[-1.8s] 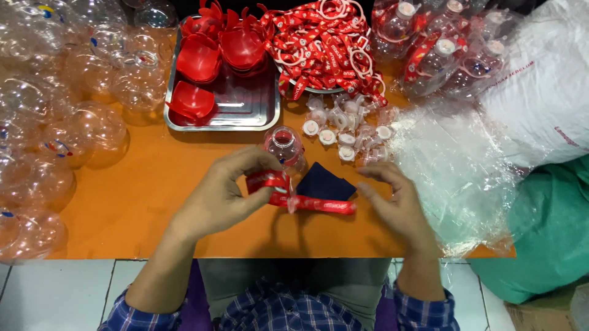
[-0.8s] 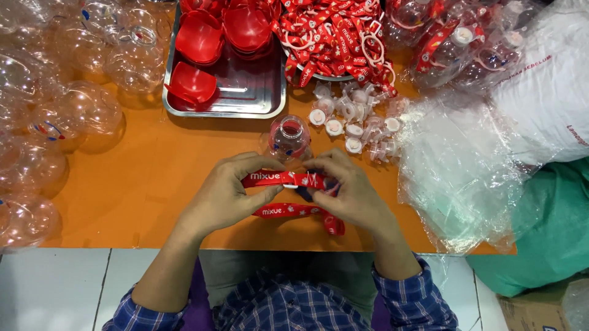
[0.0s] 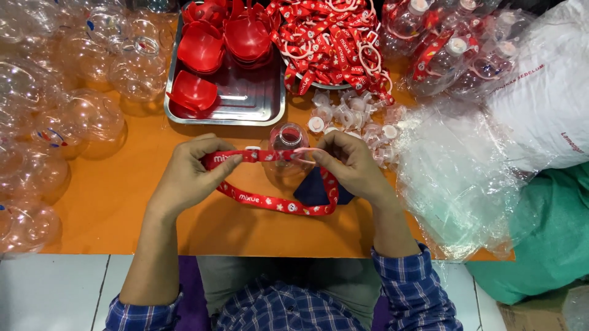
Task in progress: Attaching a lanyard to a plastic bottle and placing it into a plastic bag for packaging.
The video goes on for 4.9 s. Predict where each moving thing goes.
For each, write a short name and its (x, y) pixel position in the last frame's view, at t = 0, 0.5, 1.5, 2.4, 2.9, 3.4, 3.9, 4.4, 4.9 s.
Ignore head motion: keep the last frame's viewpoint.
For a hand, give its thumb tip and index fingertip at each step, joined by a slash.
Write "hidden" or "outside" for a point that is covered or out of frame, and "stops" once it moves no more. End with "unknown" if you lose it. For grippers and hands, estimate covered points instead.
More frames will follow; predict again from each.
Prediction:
red Mixue lanyard: (274, 182) (281, 197) (276, 192) (279, 195) (278, 196) (284, 194) (279, 191) (280, 188) (291, 179)
left hand: (237, 160)/(239, 157) (279, 151)/(280, 145) (284, 122)/(288, 124) (270, 132)/(269, 141) (267, 140)/(262, 148) (269, 145)/(261, 151) (271, 131)/(269, 140) (271, 145)/(271, 136) (267, 140)/(263, 148)
right hand: (312, 154)/(315, 157) (289, 143)/(290, 146) (306, 128)/(307, 136) (312, 136)/(311, 150) (317, 143)/(313, 152) (317, 147)/(317, 158) (314, 139)/(310, 152) (314, 148)/(312, 154) (318, 152)/(325, 163)

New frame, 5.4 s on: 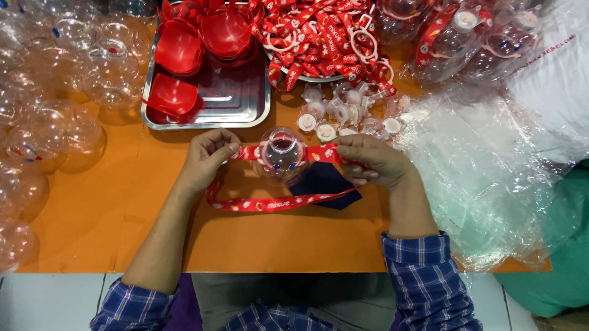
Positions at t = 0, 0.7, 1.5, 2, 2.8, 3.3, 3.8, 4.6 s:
red Mixue lanyard: (276, 202) (292, 199) (297, 196) (293, 193) (293, 193) (283, 195) (278, 197) (278, 199)
white bottle cap: (347, 132) (347, 132) (347, 132) (347, 132) (346, 134) (306, 137) (283, 144) (286, 145)
left hand: (240, 144)/(240, 145) (248, 159)/(238, 139) (299, 178)/(287, 132) (303, 175)/(289, 137) (304, 175)/(289, 137) (304, 177)/(290, 135) (300, 178)/(286, 137) (298, 179)/(285, 139)
right hand: (338, 150)/(335, 159) (336, 156)/(329, 162) (313, 163)/(318, 165) (357, 116)/(364, 113) (348, 140)/(350, 136) (313, 146)/(315, 142) (289, 157)/(288, 151) (274, 156)/(284, 119)

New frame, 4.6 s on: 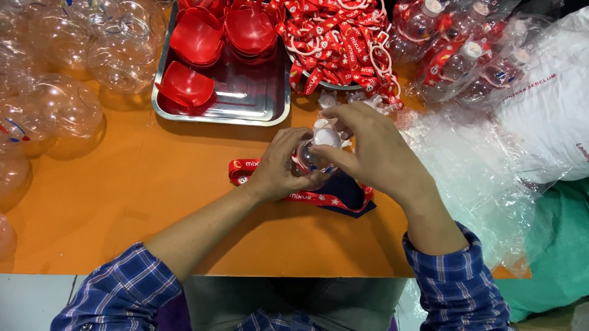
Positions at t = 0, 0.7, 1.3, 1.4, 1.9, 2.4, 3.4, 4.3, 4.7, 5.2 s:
red Mixue lanyard: (304, 196) (305, 196) (304, 196) (305, 196) (304, 196) (306, 199) (308, 212) (301, 202) (294, 199) (307, 202)
clear round plastic bottle with red band: (311, 159) (312, 159) (310, 156) (310, 156) (313, 158) (318, 166) (305, 167) (298, 158) (297, 156) (302, 158)
left hand: (326, 176)/(314, 136) (326, 176)/(314, 135) (325, 173)/(311, 131) (322, 170)/(310, 130) (325, 177)/(315, 136) (320, 194)/(312, 131) (284, 133)/(284, 165) (268, 161)/(273, 148) (263, 160)/(275, 142) (253, 149)/(269, 138)
right hand: (315, 151)/(324, 115) (316, 155)/(322, 91) (319, 149)/(325, 99) (311, 158)/(323, 99) (310, 150)/(326, 90) (321, 189)/(340, 139) (328, 160)/(326, 173) (298, 202)/(309, 161) (299, 200)/(317, 160) (322, 193)/(328, 147)

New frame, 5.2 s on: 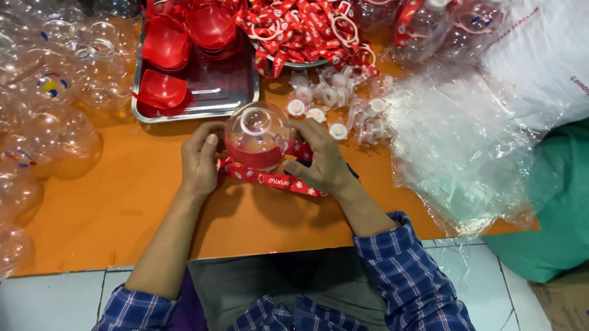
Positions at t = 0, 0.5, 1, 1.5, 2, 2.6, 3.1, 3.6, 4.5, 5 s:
clear plastic bag: hidden hidden hidden hidden (456, 145) (449, 161) (411, 163) (351, 185) (326, 193) (316, 205)
left hand: (213, 136)/(231, 125) (209, 153)/(218, 120) (299, 213)/(293, 191) (355, 213)/(361, 208) (354, 215)/(356, 210) (415, 258)/(389, 174) (356, 190)/(363, 176) (268, 172)/(284, 166) (259, 198)/(259, 193) (246, 205)/(248, 183)
right hand: (279, 168)/(285, 124) (303, 136)/(300, 124) (378, 140)/(404, 120) (443, 138)/(472, 118) (461, 126)/(479, 117) (460, 164)/(452, 136) (399, 201)/(402, 157) (428, 167)/(445, 140) (397, 154)/(390, 160) (393, 178)/(387, 183)

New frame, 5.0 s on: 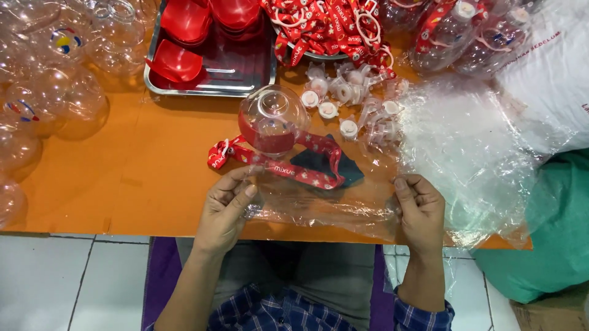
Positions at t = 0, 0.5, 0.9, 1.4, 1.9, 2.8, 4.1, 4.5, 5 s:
clear plastic bag: (322, 196) (334, 208) (321, 219) (314, 247) (276, 233) (257, 161) (215, 166) (223, 132) (243, 76)
left hand: (254, 187)/(258, 166) (302, 213)/(311, 183) (305, 207)/(305, 179) (291, 180)/(294, 198) (254, 113)/(259, 128) (251, 87)/(250, 94) (247, 149)/(250, 87) (256, 136)/(252, 87) (271, 142)/(274, 121)
right hand: (400, 179)/(393, 183) (359, 208)/(375, 162) (334, 195)/(331, 185) (346, 172)/(347, 188) (307, 115)/(304, 131) (299, 83)/(303, 101) (278, 190)/(288, 75) (279, 197)/(284, 80) (268, 165)/(280, 90)

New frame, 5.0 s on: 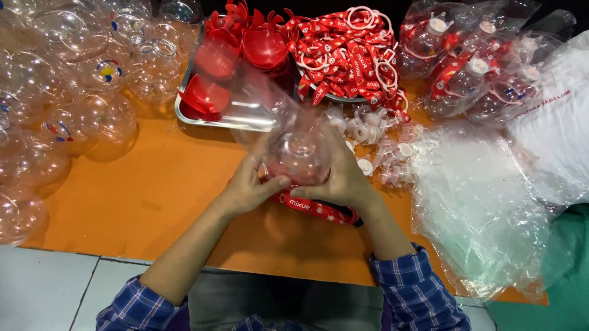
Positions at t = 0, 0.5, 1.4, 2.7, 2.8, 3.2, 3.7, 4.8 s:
clear plastic bag: (271, 120) (272, 107) (271, 121) (255, 127) (266, 119) (261, 133) (280, 120) (281, 118)
left hand: (293, 183)/(296, 162) (262, 159)/(274, 156) (271, 155)/(272, 155) (266, 163)/(265, 150) (270, 173)/(268, 129) (281, 181)/(299, 183) (301, 188)/(283, 137) (285, 191)/(260, 111)
right hand: (288, 204)/(305, 134) (292, 177)/(290, 124) (285, 180)/(313, 123) (276, 193)/(308, 123) (281, 196)/(312, 123) (289, 204)/(318, 129) (286, 198)/(316, 128) (299, 195)/(322, 125)

